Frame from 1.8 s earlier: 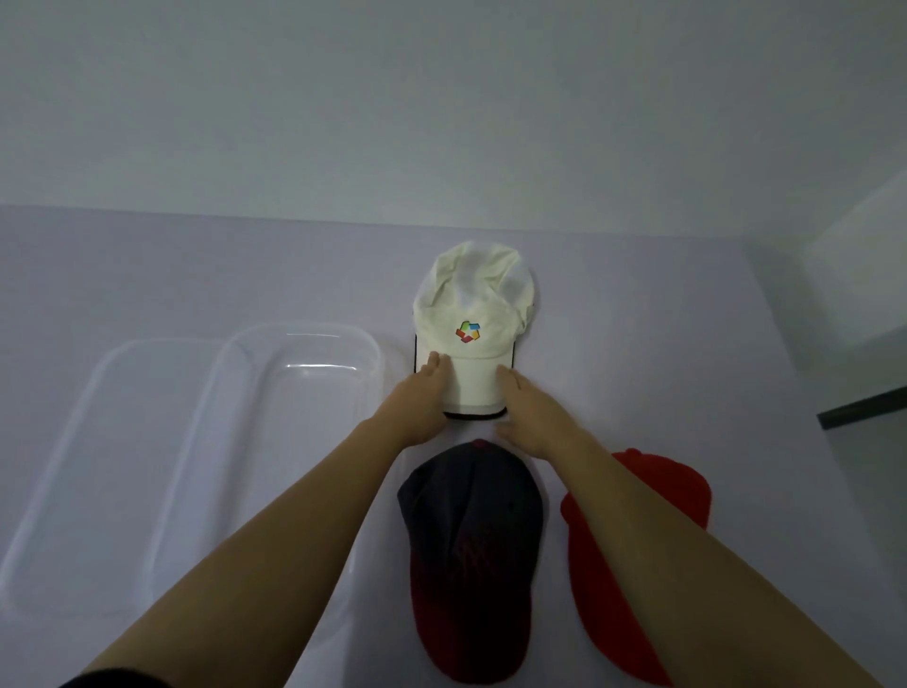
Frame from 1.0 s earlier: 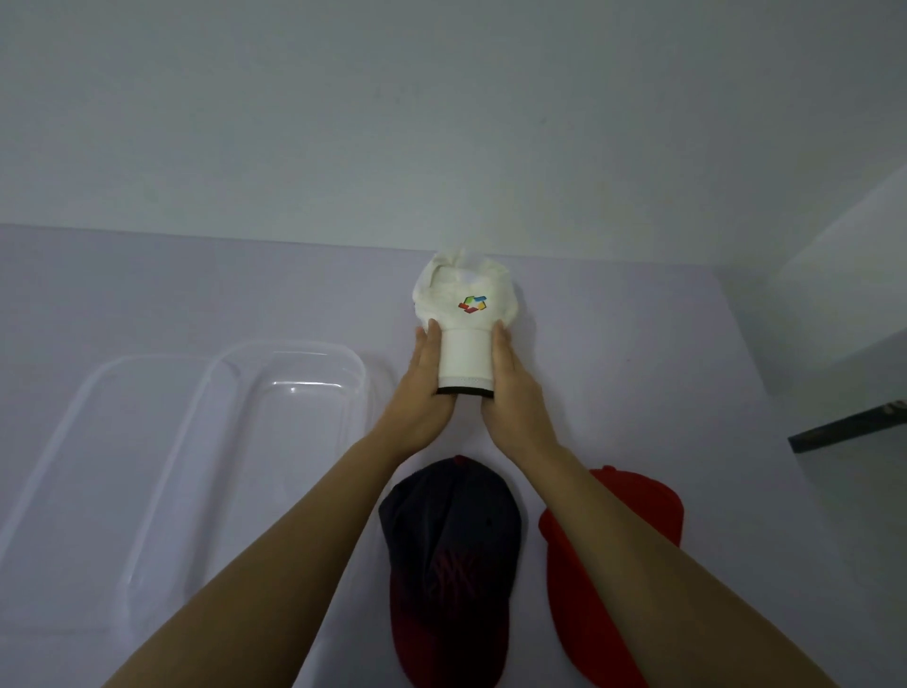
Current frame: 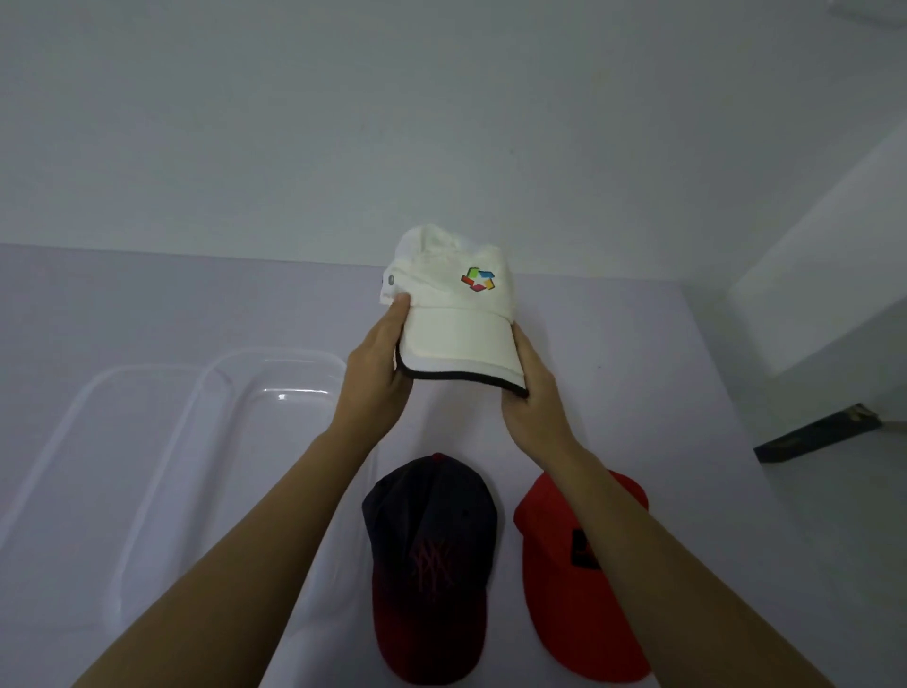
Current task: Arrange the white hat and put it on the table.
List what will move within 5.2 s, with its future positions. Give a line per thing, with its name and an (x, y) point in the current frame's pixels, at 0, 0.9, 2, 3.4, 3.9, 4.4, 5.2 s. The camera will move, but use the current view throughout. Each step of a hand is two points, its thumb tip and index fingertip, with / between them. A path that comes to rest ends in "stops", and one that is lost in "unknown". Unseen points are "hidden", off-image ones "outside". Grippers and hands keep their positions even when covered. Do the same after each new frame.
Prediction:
white cap with colorful logo: (456, 304) (458, 317) (466, 355) (487, 340) (483, 349) (486, 395) (487, 403)
left hand: (408, 347)/(400, 295) (417, 369)/(407, 297) (462, 273)/(451, 287) (435, 277)/(430, 311) (444, 375)/(458, 368) (484, 400)/(475, 385) (455, 358)/(458, 354)
right hand: (495, 375)/(502, 322) (489, 378)/(510, 304) (504, 286)/(496, 259) (527, 340)/(495, 305) (515, 352)/(493, 354) (511, 393)/(505, 395) (514, 370)/(512, 355)

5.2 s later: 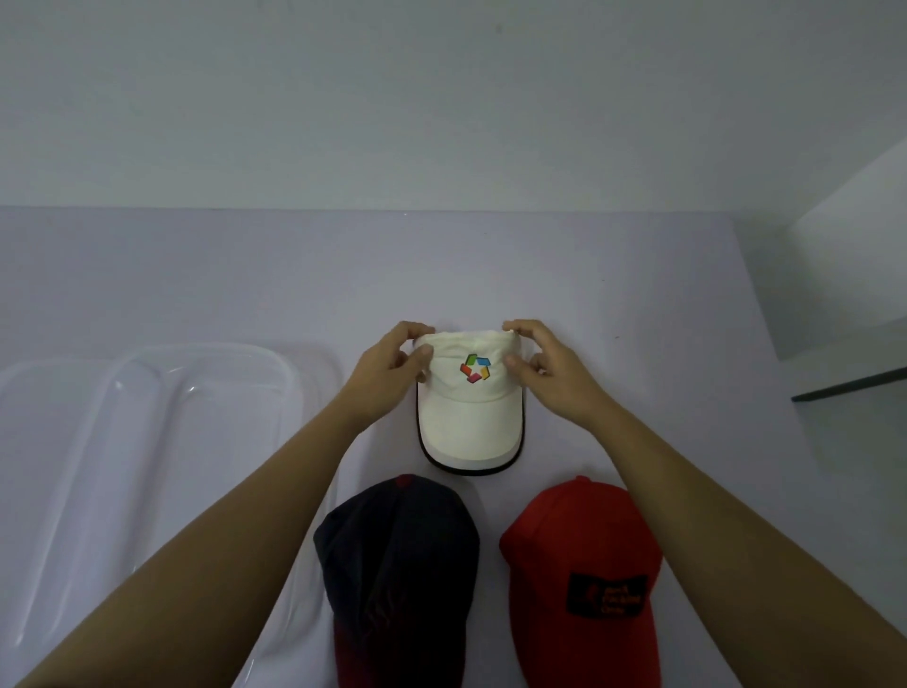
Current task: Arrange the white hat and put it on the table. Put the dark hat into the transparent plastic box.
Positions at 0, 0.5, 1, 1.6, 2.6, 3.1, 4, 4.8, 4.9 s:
dark cap with maroon brim: (400, 593) (400, 593) (400, 593) (400, 593) (402, 592) (395, 596) (388, 595) (239, 524) (250, 534)
left hand: (427, 345)/(433, 338) (433, 337)/(435, 347) (448, 340)/(449, 350) (449, 363)/(443, 349) (377, 593)/(343, 536) (350, 591)/(345, 554) (268, 624)/(320, 600) (108, 526)/(157, 537) (132, 526)/(163, 533)
right hand: (505, 357)/(503, 336) (508, 346)/(505, 343) (490, 340)/(485, 344) (476, 393)/(485, 356) (392, 606)/(474, 510) (411, 614)/(422, 562) (416, 682)/(409, 536) (226, 573)/(272, 521) (237, 583)/(285, 525)

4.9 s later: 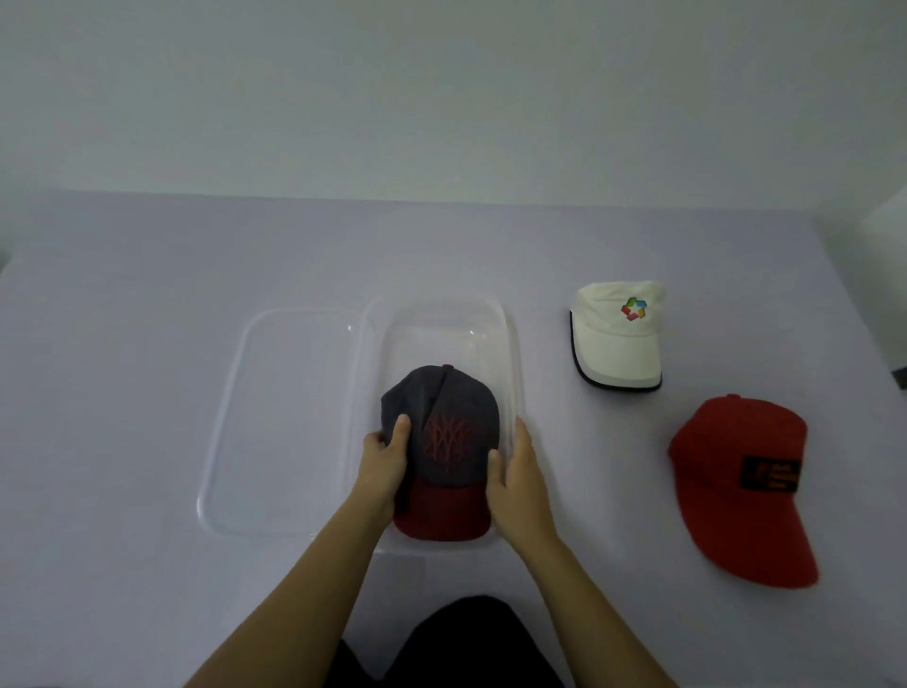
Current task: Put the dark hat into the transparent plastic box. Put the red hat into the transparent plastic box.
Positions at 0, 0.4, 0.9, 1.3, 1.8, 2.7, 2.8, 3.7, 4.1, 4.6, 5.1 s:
dark cap with maroon brim: (442, 451) (448, 449) (441, 440) (413, 460) (413, 460) (413, 460) (413, 460) (430, 454) (414, 449) (422, 461) (426, 450)
red cap with black patch: (743, 487) (743, 487) (743, 487) (743, 487) (740, 501) (518, 441) (474, 402) (388, 230) (388, 236) (442, 374) (439, 360)
left hand: (406, 411)/(401, 432) (426, 424)/(394, 400) (474, 417)/(425, 382) (717, 453)/(663, 424) (713, 451)/(690, 449) (505, 423)/(506, 365) (457, 385)/(465, 341) (364, 220)/(374, 193) (365, 230)/(373, 201) (415, 388)/(419, 392) (409, 374)/(423, 376)
right hand: (494, 450)/(516, 416) (503, 457)/(519, 415) (563, 425)/(578, 396) (813, 450)/(843, 436) (790, 480)/(760, 445) (544, 421)/(546, 355) (524, 381)/(534, 325) (438, 433)/(438, 377) (422, 448)/(409, 373) (434, 473)/(426, 393) (435, 438)/(489, 349)

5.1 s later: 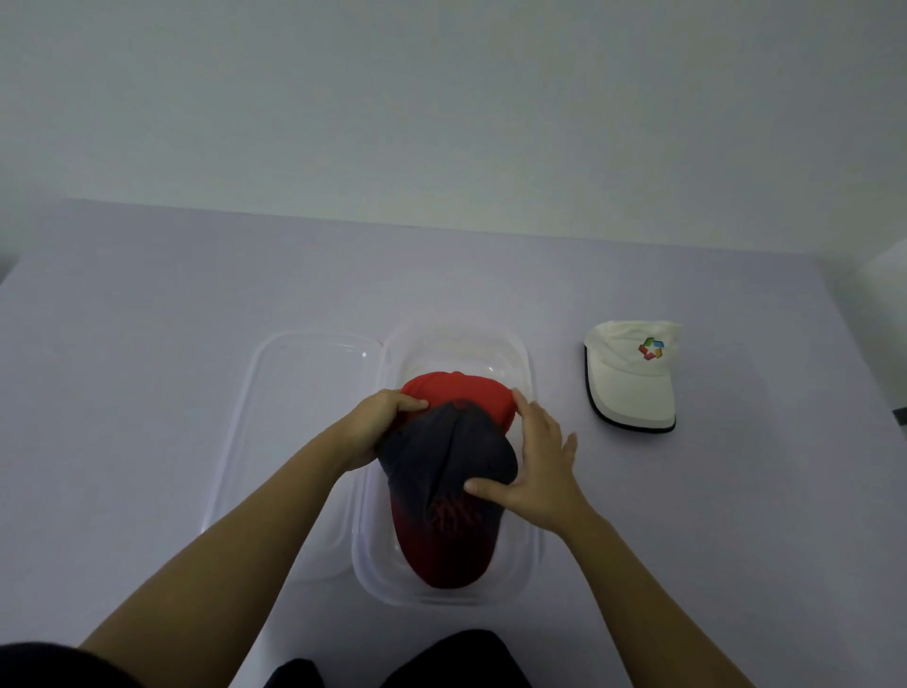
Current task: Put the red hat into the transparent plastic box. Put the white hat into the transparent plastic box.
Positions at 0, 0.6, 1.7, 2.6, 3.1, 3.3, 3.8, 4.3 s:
white cap with colorful logo: (632, 374) (632, 374) (632, 374) (650, 389) (673, 360) (645, 353) (471, 245) (444, 251)
dark cap with maroon brim: (448, 491) (453, 489) (447, 452) (447, 452) (447, 452) (447, 452) (447, 452) (448, 489)
red cap with black patch: (459, 394) (462, 385) (453, 387) (453, 387) (453, 387) (453, 387) (453, 387) (431, 387)
left hand: (431, 409)/(444, 411) (459, 405)/(449, 369) (609, 387)/(584, 348) (648, 334)/(635, 341) (683, 296)/(642, 298) (675, 283)/(634, 297) (431, 191)/(424, 192) (407, 207)/(389, 202)
right hand: (461, 482)/(514, 387) (460, 469)/(507, 384) (681, 408)/(679, 388) (681, 374)/(681, 346) (726, 327)/(694, 315) (698, 313)/(665, 301) (512, 348)/(518, 345) (434, 441)/(466, 363)

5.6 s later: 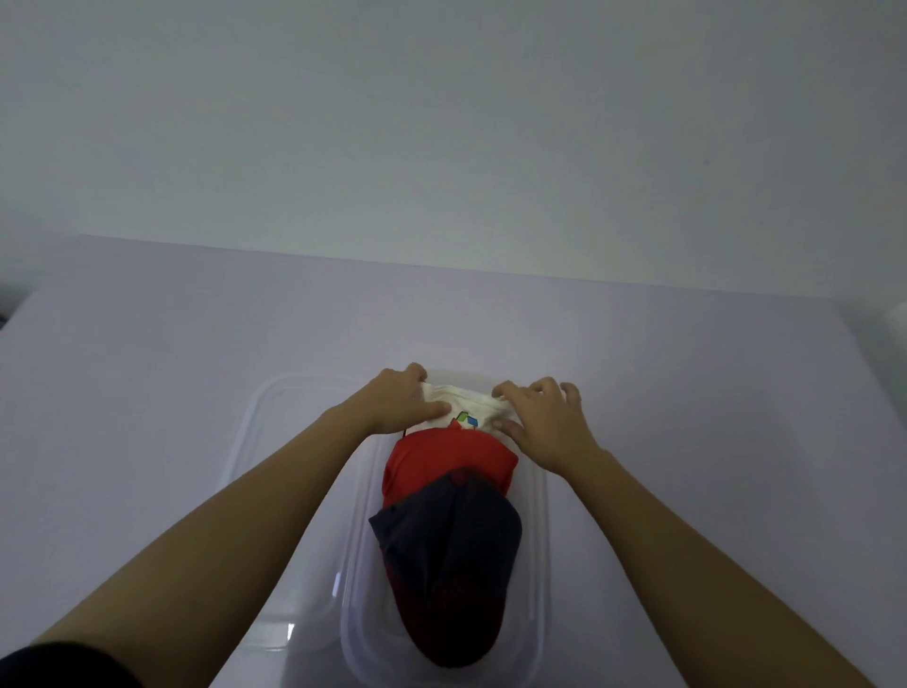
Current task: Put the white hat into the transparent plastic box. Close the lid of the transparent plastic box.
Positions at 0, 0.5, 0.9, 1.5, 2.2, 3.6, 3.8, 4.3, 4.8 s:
transparent plastic lid: (295, 511) (295, 511) (295, 511) (295, 511) (292, 507) (460, 538) (459, 530) (458, 528) (450, 522)
left hand: (445, 406)/(425, 379) (421, 384)/(414, 383) (434, 438)/(423, 435) (430, 515)/(433, 459) (267, 524)/(199, 528) (380, 492)/(375, 468) (378, 496)/(356, 474) (391, 507)/(373, 465) (395, 501)/(380, 457)
right hand: (492, 414)/(496, 393) (486, 412)/(491, 388) (469, 448)/(488, 451) (458, 548)/(486, 462) (462, 533)/(483, 463) (537, 532)/(559, 499) (532, 534)/(552, 500) (526, 533)/(548, 501) (521, 529)/(541, 486)

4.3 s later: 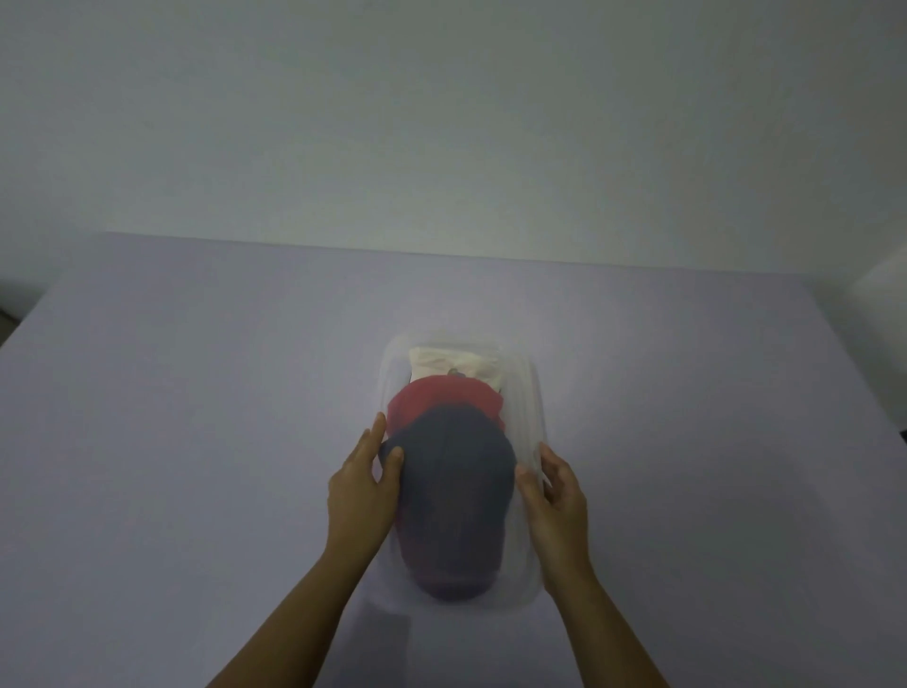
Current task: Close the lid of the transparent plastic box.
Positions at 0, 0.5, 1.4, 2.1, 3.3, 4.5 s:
white cap with colorful logo: (455, 365) (455, 365) (455, 365) (455, 365) (455, 365) (463, 232)
dark cap with maroon brim: (451, 496) (451, 496) (451, 496) (451, 496) (451, 496) (461, 328)
red cap with black patch: (445, 393) (445, 393) (445, 393) (445, 393) (445, 393) (453, 247)
transparent plastic lid: (456, 471) (450, 468) (450, 468) (448, 472) (452, 463) (463, 304)
transparent plastic box: (456, 479) (456, 479) (456, 479) (456, 479) (456, 479) (463, 319)
left hand: (396, 445)/(378, 413) (399, 443)/(384, 409) (395, 445)/(384, 416) (444, 362)/(429, 325) (385, 491)/(340, 473) (421, 335)/(395, 334)
right hand: (518, 467)/(537, 443) (514, 466)/(531, 431) (499, 462)/(544, 439) (504, 459)/(536, 443) (508, 491)/(536, 480) (498, 329)/(520, 331)

